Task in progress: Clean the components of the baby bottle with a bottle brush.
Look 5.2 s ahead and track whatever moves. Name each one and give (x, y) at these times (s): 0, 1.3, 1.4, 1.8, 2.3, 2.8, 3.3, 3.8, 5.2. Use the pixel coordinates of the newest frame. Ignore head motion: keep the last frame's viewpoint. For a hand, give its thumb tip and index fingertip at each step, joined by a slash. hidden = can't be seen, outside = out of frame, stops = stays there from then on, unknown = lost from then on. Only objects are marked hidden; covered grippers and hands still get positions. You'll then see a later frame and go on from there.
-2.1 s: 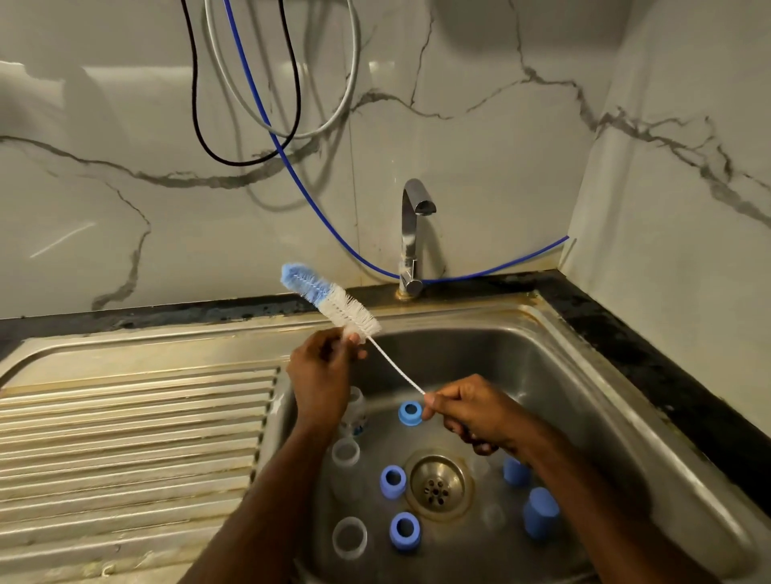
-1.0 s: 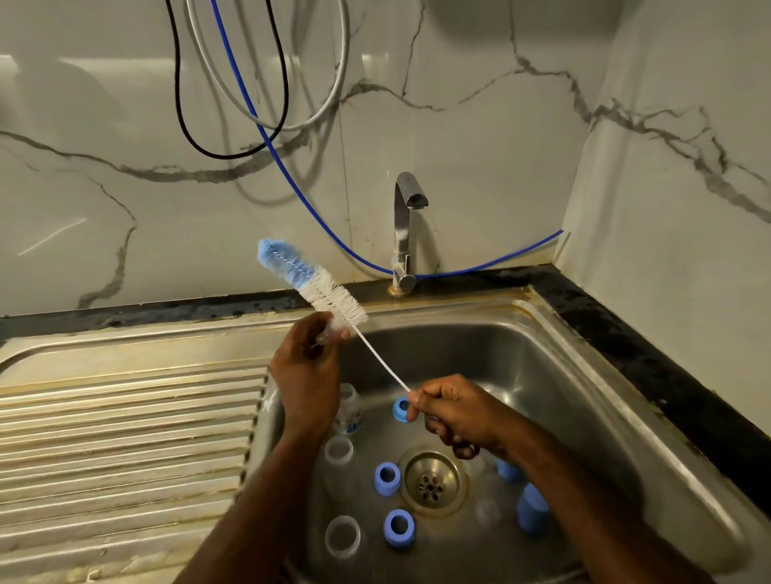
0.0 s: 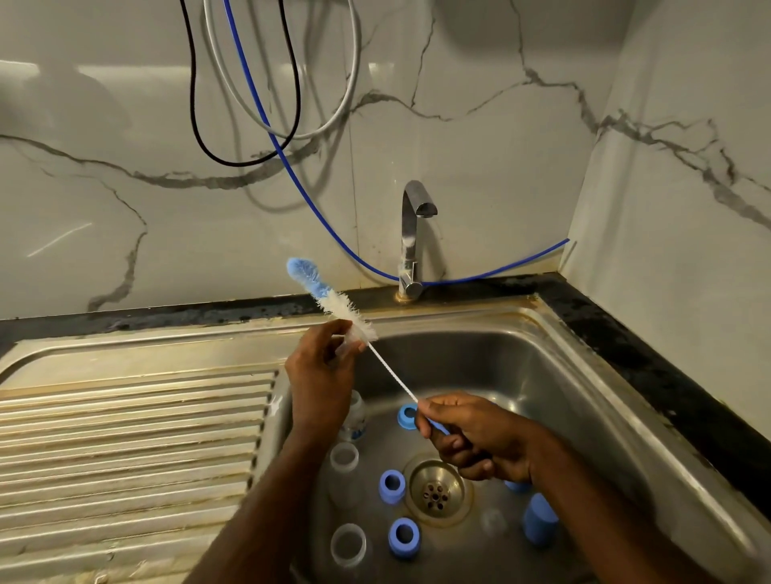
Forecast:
blue and white bottle brush: (354, 323) (360, 322) (353, 329) (370, 308) (367, 317) (366, 322) (365, 324) stops
clear silicone bottle nipple: (349, 341) (341, 338) (322, 334) (340, 350) (375, 344) (374, 342) (360, 343) (345, 346) (372, 353)
left hand: (359, 340)/(347, 319) (338, 344)/(340, 330) (319, 338)/(320, 327) (335, 347)/(342, 334) (369, 353)/(375, 352) (372, 353)/(375, 357) (360, 349)/(367, 352) (341, 347)/(349, 338) (364, 355)/(368, 355)
right hand: (420, 400)/(424, 432) (427, 393)/(430, 415) (428, 394)/(431, 415) (433, 381)/(433, 402) (429, 386)/(433, 409) (432, 386)/(435, 408) (437, 386)/(441, 407) stops

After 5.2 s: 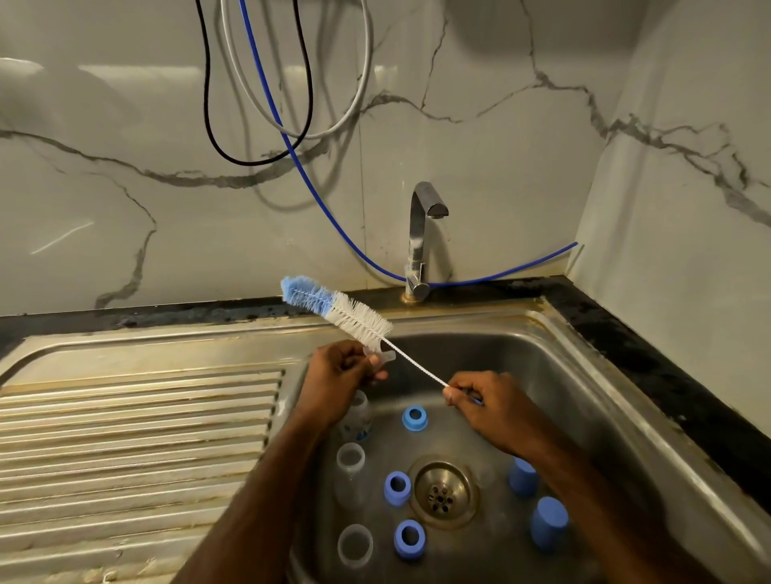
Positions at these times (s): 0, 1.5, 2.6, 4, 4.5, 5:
blue and white bottle brush: (370, 328) (378, 311) (367, 327) (380, 328) (432, 311) (455, 316)
clear silicone bottle nipple: (379, 354) (381, 342) (362, 346) (350, 348) (433, 386) (442, 401)
left hand: (371, 355)/(376, 356) (374, 347)/(384, 341) (354, 343)/(363, 339) (347, 353)/(360, 345) (434, 396)/(439, 385) (459, 425)/(458, 410)
right hand: (445, 386)/(448, 403) (441, 381)/(441, 402) (443, 388)/(443, 408) (458, 387)/(458, 406) (506, 376)/(500, 397) (520, 376)/(515, 398)

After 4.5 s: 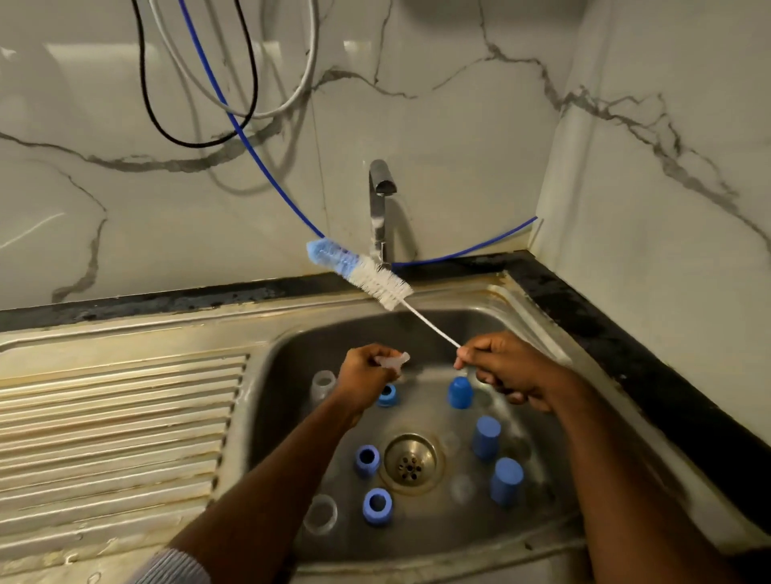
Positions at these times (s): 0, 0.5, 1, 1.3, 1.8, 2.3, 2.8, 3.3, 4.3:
blue and white bottle brush: (389, 289) (413, 293) (407, 294) (400, 287) (348, 319) (341, 334) (325, 340) (318, 333) (325, 335)
clear silicone bottle nipple: (394, 361) (406, 376) (416, 388) (422, 394) stops
translucent blue dome cap: (460, 393) (460, 393) (462, 391) (437, 348) (246, 319) (247, 314) (238, 307) (227, 310) (231, 305)
left hand: (397, 371)/(401, 360) (426, 398)/(425, 385) (461, 399)/(455, 372) (441, 359)/(430, 345) (234, 322)/(241, 317) (240, 306)/(246, 306) (231, 309)/(237, 297) (230, 315)/(219, 297) (219, 307)/(237, 301)
right hand: (460, 348)/(456, 367) (475, 347)/(471, 368) (472, 346)/(468, 368) (465, 342)/(459, 361) (436, 365)/(425, 372) (428, 394)/(427, 384) (423, 373)/(430, 381) (416, 376)/(424, 373) (415, 367)/(426, 409)

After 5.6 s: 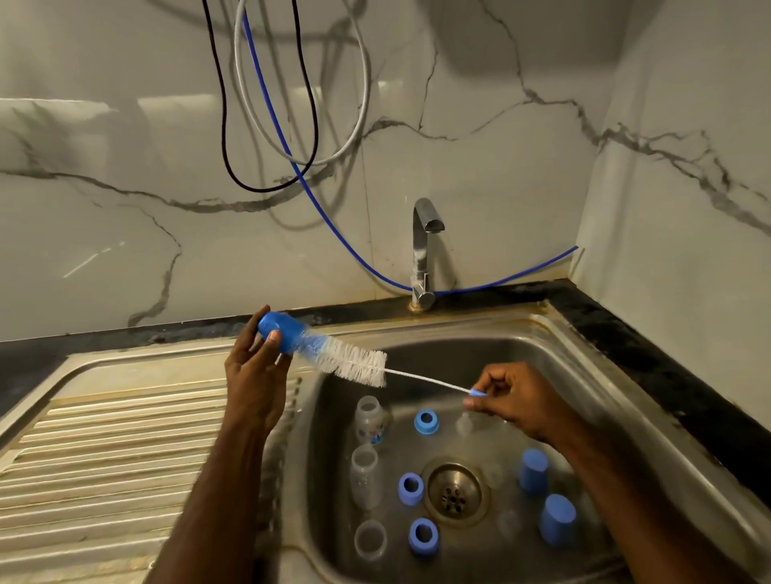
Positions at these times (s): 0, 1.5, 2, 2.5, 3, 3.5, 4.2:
blue and white bottle brush: (364, 366) (378, 334) (374, 320) (381, 327) (385, 333) (378, 314) (386, 323)
translucent blue dome cap: (281, 331) (342, 337) (380, 351) (362, 353) (353, 344) (370, 339) (364, 344)
left hand: (275, 333)/(269, 310) (337, 343)/(332, 329) (375, 356)/(372, 340) (353, 346)/(363, 341) (354, 347)/(353, 343) (360, 341)/(368, 339) (372, 359)/(357, 327)
right hand: (463, 401)/(472, 399) (462, 389)/(459, 404) (451, 383)/(454, 402) (459, 384)/(463, 403) (464, 393)/(466, 412) (448, 382)/(454, 403) (463, 385)/(466, 403)

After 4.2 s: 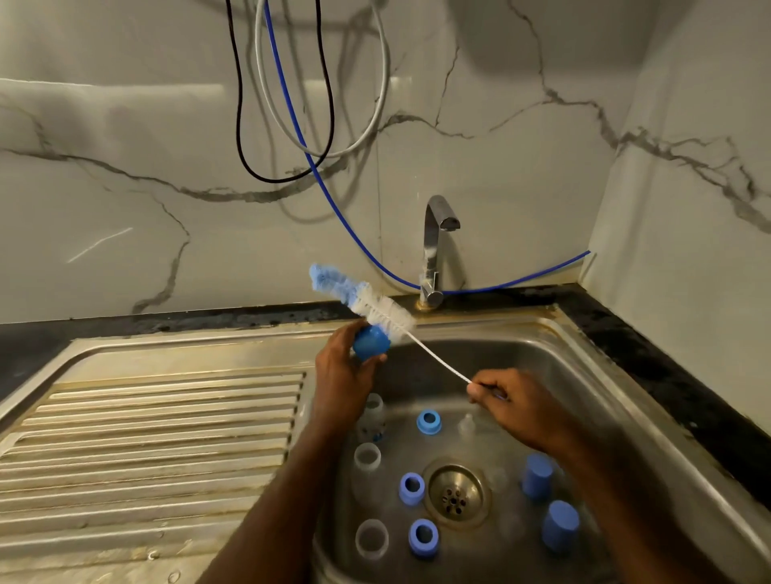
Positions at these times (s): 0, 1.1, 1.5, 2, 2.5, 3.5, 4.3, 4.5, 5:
blue and white bottle brush: (394, 320) (393, 310) (387, 313) (371, 328) (397, 315) (468, 301) (461, 328) (456, 333) (421, 350)
translucent blue dome cap: (371, 341) (365, 325) (375, 339) (368, 347) (364, 332) (448, 378) (517, 417) (519, 418) (516, 425)
left hand: (378, 356)/(364, 323) (359, 334)/(370, 328) (380, 345)/(371, 329) (382, 351)/(368, 329) (372, 340)/(358, 322) (451, 393)/(443, 369) (517, 425)/(506, 399) (517, 426)/(505, 394) (418, 448)/(405, 415)
right hand: (471, 386)/(472, 404) (467, 386)/(466, 408) (463, 382)/(460, 398) (455, 383)/(458, 400) (475, 379)/(471, 394) (541, 375)/(537, 386) (538, 389)/(540, 388) (534, 392)/(537, 391) (508, 402)/(512, 404)

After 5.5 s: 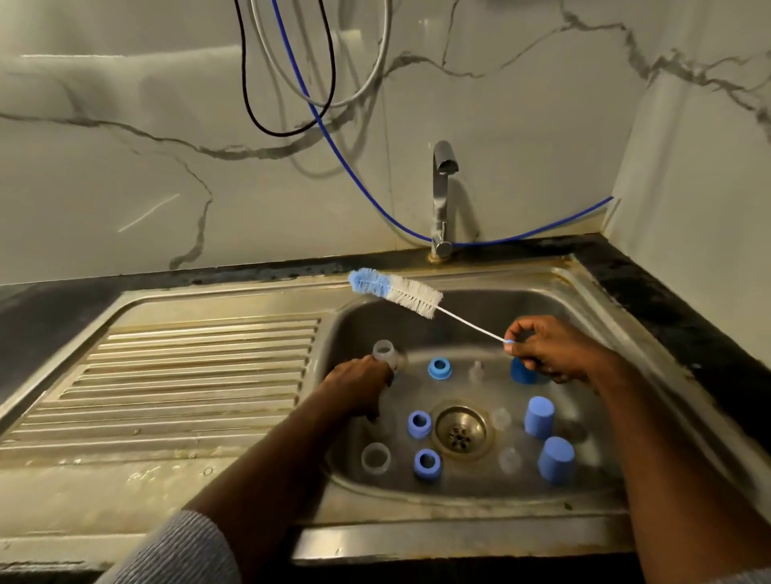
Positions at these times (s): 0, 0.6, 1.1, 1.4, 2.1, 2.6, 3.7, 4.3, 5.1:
blue and white bottle brush: (422, 299) (409, 278) (399, 316) (400, 311) (390, 322) (390, 307) (403, 296) (409, 293) (410, 298)
plain clear baby bottle: (377, 417) (308, 282) (286, 300) (286, 304) (312, 311) (309, 300) (292, 286) (301, 291) (311, 289)
left hand: (378, 417)/(389, 377) (318, 284)/(294, 266) (302, 313)/(284, 282) (302, 312)/(283, 285) (345, 332)/(343, 297) (293, 282)/(298, 281) (270, 284)/(274, 271) (269, 285)/(297, 293) (291, 294)/(296, 278)
right hand: (505, 347)/(508, 349) (491, 333)/(485, 331) (491, 340)/(483, 339) (494, 333)/(485, 332) (483, 343)/(477, 343) (477, 342)/(478, 334) (494, 321)/(489, 320) (502, 315)/(498, 311) (497, 328)/(493, 328)

